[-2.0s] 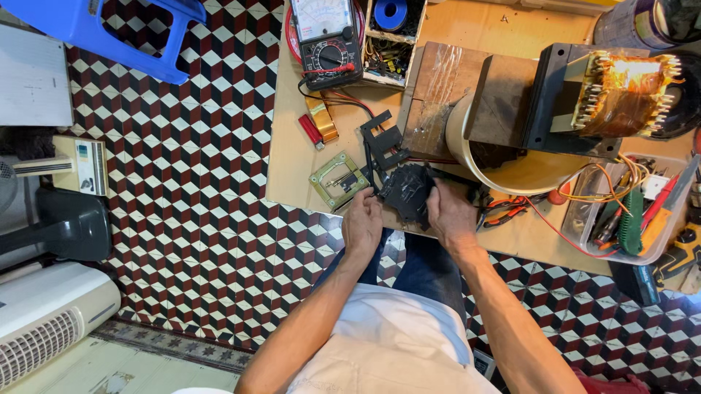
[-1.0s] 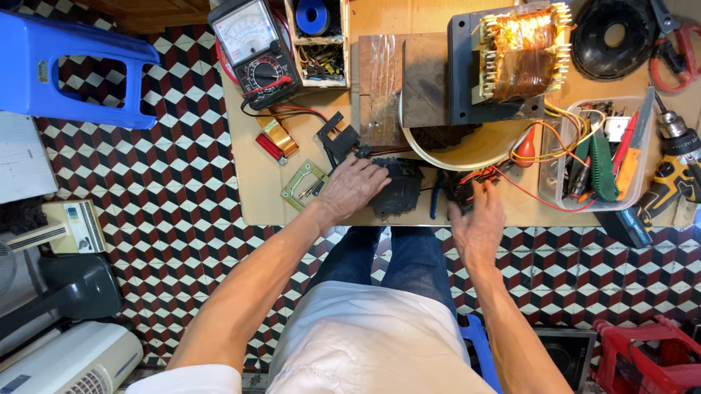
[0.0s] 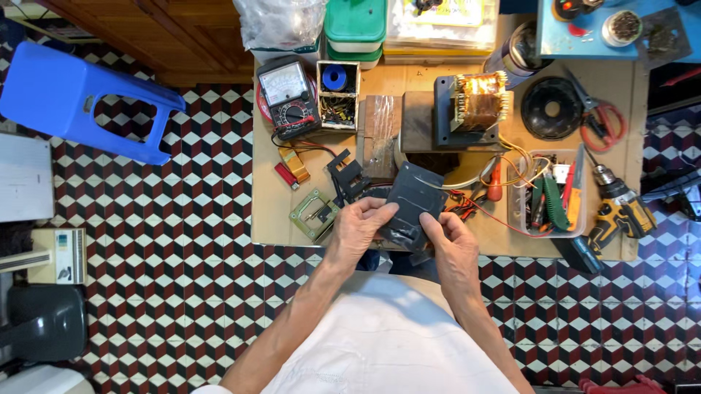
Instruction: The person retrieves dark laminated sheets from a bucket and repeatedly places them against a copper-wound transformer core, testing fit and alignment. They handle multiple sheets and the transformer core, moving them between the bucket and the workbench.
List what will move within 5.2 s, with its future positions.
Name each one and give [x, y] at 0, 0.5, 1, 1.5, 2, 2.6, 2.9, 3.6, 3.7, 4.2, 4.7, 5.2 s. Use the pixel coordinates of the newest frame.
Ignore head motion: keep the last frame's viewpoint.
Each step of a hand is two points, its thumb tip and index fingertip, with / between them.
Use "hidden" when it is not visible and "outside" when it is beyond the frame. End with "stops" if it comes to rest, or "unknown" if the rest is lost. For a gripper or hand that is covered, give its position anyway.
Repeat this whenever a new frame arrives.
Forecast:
bunch of dark E-shaped lamination sheets: [414, 205] [514, 210] [563, 160] [563, 109] [558, 103] [603, 135] [575, 177] [569, 241] [566, 241] [544, 231] [532, 214] [532, 203]
dark E-shaped lamination sheet: hidden [411, 177] [399, 129] [427, 96] [429, 95] [412, 152] [548, 193] [557, 246] [554, 245] [536, 234] [526, 216] [530, 198]
left hand: [390, 209]/[393, 209] [395, 190]/[398, 178] [390, 142]/[388, 131] [418, 106]/[419, 98] [419, 100]/[414, 90] [390, 150]/[393, 155] [524, 190]/[520, 184] [430, 139]/[425, 133] [433, 119]/[416, 103] [459, 110]/[439, 96] [444, 109]/[443, 96] [496, 214]/[482, 200]
right hand: [428, 222]/[424, 223] [530, 222]/[524, 221] [584, 169]/[578, 171] [585, 110]/[577, 111] [580, 102]/[571, 104] [619, 137]/[607, 142] [594, 189]/[580, 195] [586, 237]/[580, 229] [581, 241]/[574, 236] [558, 228]/[553, 222] [545, 213]/[540, 206] [546, 203]/[539, 192]

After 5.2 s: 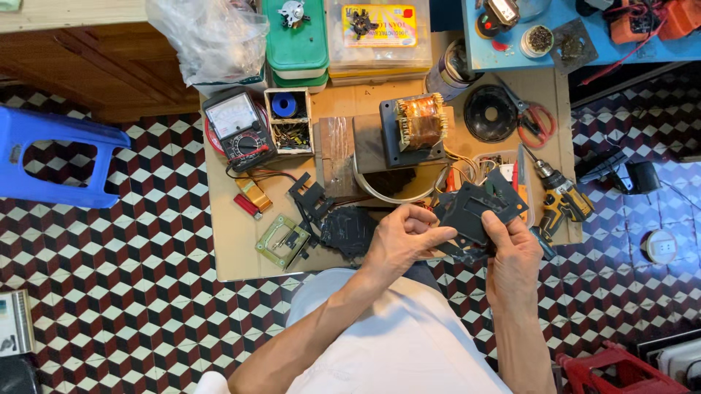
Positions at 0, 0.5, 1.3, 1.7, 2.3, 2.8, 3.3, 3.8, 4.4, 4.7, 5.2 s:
bunch of dark E-shaped lamination sheets: [480, 217] [469, 218] [500, 234] [505, 230] [500, 226] [498, 217] [500, 190] [523, 180] [544, 170] [553, 146] [446, 116]
dark E-shaped lamination sheet: [478, 212] [463, 213] [377, 182] [386, 147] [390, 136] [397, 136] [405, 135] hidden hidden hidden hidden
dark E-shaped lamination sheet: hidden hidden hidden hidden hidden hidden hidden hidden [511, 170] [498, 217] [335, 178]
left hand: [448, 232]/[435, 219] [433, 232]/[425, 207] [361, 187]/[367, 182] [372, 144]/[375, 143] [373, 133]/[376, 134] [388, 133]/[387, 129] [396, 166]/[374, 119] [512, 191]/[502, 183] [501, 184]/[501, 183] [475, 218]/[475, 214] [315, 198]/[326, 192]
right hand: [492, 216]/[485, 206] [491, 218]/[483, 237] [519, 239]/[506, 243] [525, 232]/[515, 245] [521, 232]/[509, 234] [519, 224]/[508, 224] [521, 190]/[509, 200] [535, 179]/[520, 180] [563, 175]/[552, 165] [575, 148]/[568, 136] [462, 122]/[461, 111]

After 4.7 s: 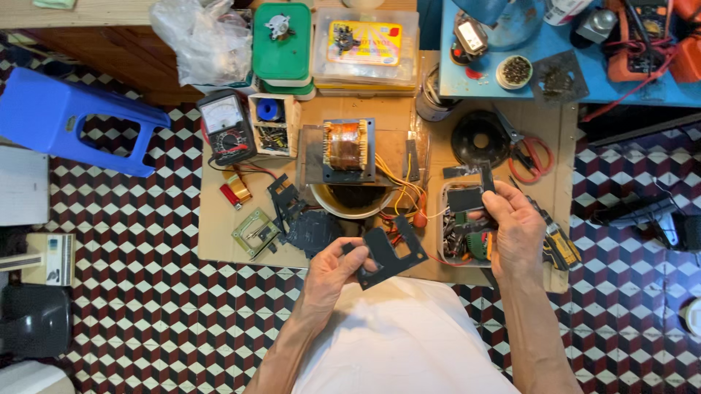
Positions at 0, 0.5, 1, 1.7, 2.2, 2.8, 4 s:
bunch of dark E-shaped lamination sheets: [469, 187] [360, 145] [359, 154] [350, 150] [346, 153] hidden hidden
dark E-shaped lamination sheet: [386, 252] [229, 191] [277, 150] [287, 151] [290, 151] [288, 161] [344, 251]
left hand: [358, 250]/[366, 245] [205, 208]/[221, 203] [252, 160]/[270, 166] [264, 160]/[278, 163] [264, 161]/[279, 163] [262, 170]/[278, 171] [329, 259]/[323, 246]
right hand: [486, 193]/[488, 179] [372, 152]/[376, 141] [368, 151]/[372, 142] [357, 151]/[358, 139] [349, 159]/[348, 143] [334, 177]/[339, 152] [368, 262]/[351, 240]

